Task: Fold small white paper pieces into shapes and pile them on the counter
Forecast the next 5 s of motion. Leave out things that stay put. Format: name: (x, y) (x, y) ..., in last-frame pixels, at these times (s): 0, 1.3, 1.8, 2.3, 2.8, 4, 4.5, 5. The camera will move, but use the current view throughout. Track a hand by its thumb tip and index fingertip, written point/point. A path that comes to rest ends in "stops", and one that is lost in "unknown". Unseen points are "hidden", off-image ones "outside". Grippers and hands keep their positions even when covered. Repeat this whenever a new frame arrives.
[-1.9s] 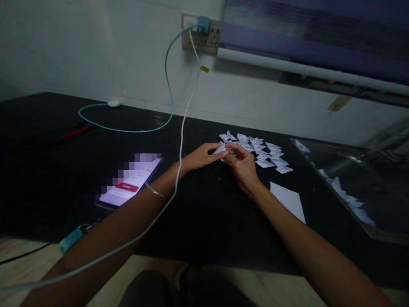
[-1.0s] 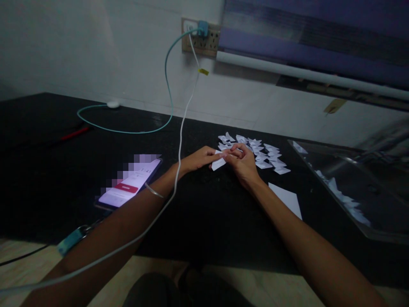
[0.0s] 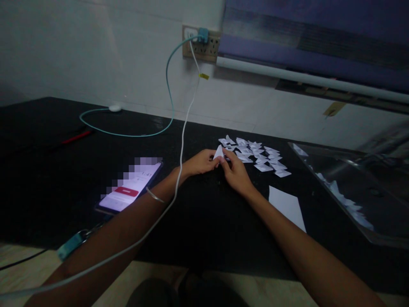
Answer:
right hand: (219, 157)/(216, 148) (222, 160)/(218, 154) (223, 159)/(218, 159) (223, 161)/(217, 153) (225, 159)/(227, 156) (225, 156)/(224, 157) (225, 159)/(220, 159) (225, 161)/(216, 159)

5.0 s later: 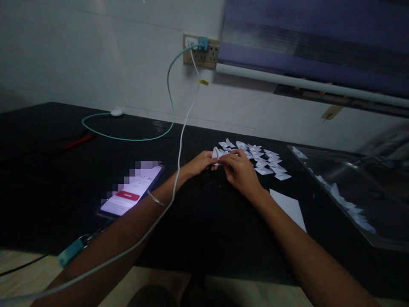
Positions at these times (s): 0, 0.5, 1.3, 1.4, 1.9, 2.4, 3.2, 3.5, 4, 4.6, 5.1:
small white folded paper: (217, 155) (216, 154) (220, 155) (220, 154) (220, 155) (221, 158) (224, 156) (224, 154) (224, 151) (225, 149) (225, 147)
left hand: (221, 161)/(216, 167) (223, 153)/(216, 164) (221, 152)/(217, 163) (221, 151)/(217, 163) (219, 149)/(217, 155) (224, 152)/(218, 160) (222, 149)/(221, 153) (222, 151)/(221, 153) (221, 150)/(220, 152) (222, 150)/(222, 151) (220, 147)/(221, 147)
right hand: (225, 164)/(216, 163) (224, 164)/(219, 157) (220, 161)/(222, 169) (220, 161)/(222, 169) (221, 161)/(222, 168) (222, 158)/(222, 168) (226, 156)/(225, 154) (227, 154)/(226, 154) (229, 153)/(228, 154) (228, 155)/(228, 155) (228, 154)/(228, 152)

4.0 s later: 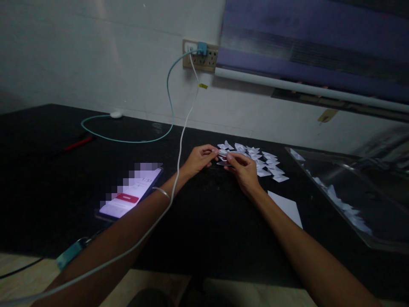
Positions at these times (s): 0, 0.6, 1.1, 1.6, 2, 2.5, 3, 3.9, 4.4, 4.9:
left hand: (220, 152)/(219, 154) (221, 152)/(221, 154) (219, 150)/(220, 150) (219, 149)/(220, 148) (220, 150)/(219, 143) (221, 149)/(220, 146) (225, 156)/(223, 156) (218, 145)/(218, 162) (221, 151)/(219, 155) (218, 154)/(214, 155)
right hand: (227, 156)/(226, 156) (227, 157)/(226, 158) (226, 157)/(227, 154) (226, 157)/(228, 156) (228, 155)/(231, 156) (230, 154)/(233, 155) (229, 155)/(235, 156) (231, 153)/(229, 155) (224, 159)/(222, 161) (223, 164)/(220, 164)

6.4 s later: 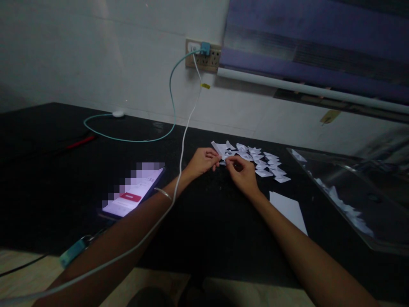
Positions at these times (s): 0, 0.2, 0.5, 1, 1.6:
small white folded paper: (220, 151) (221, 151) (223, 152) (226, 154) (224, 160)
right hand: (226, 162)/(224, 162) (226, 163)/(222, 163) (223, 162)/(223, 166) (222, 165)/(225, 172) (229, 158)/(227, 159)

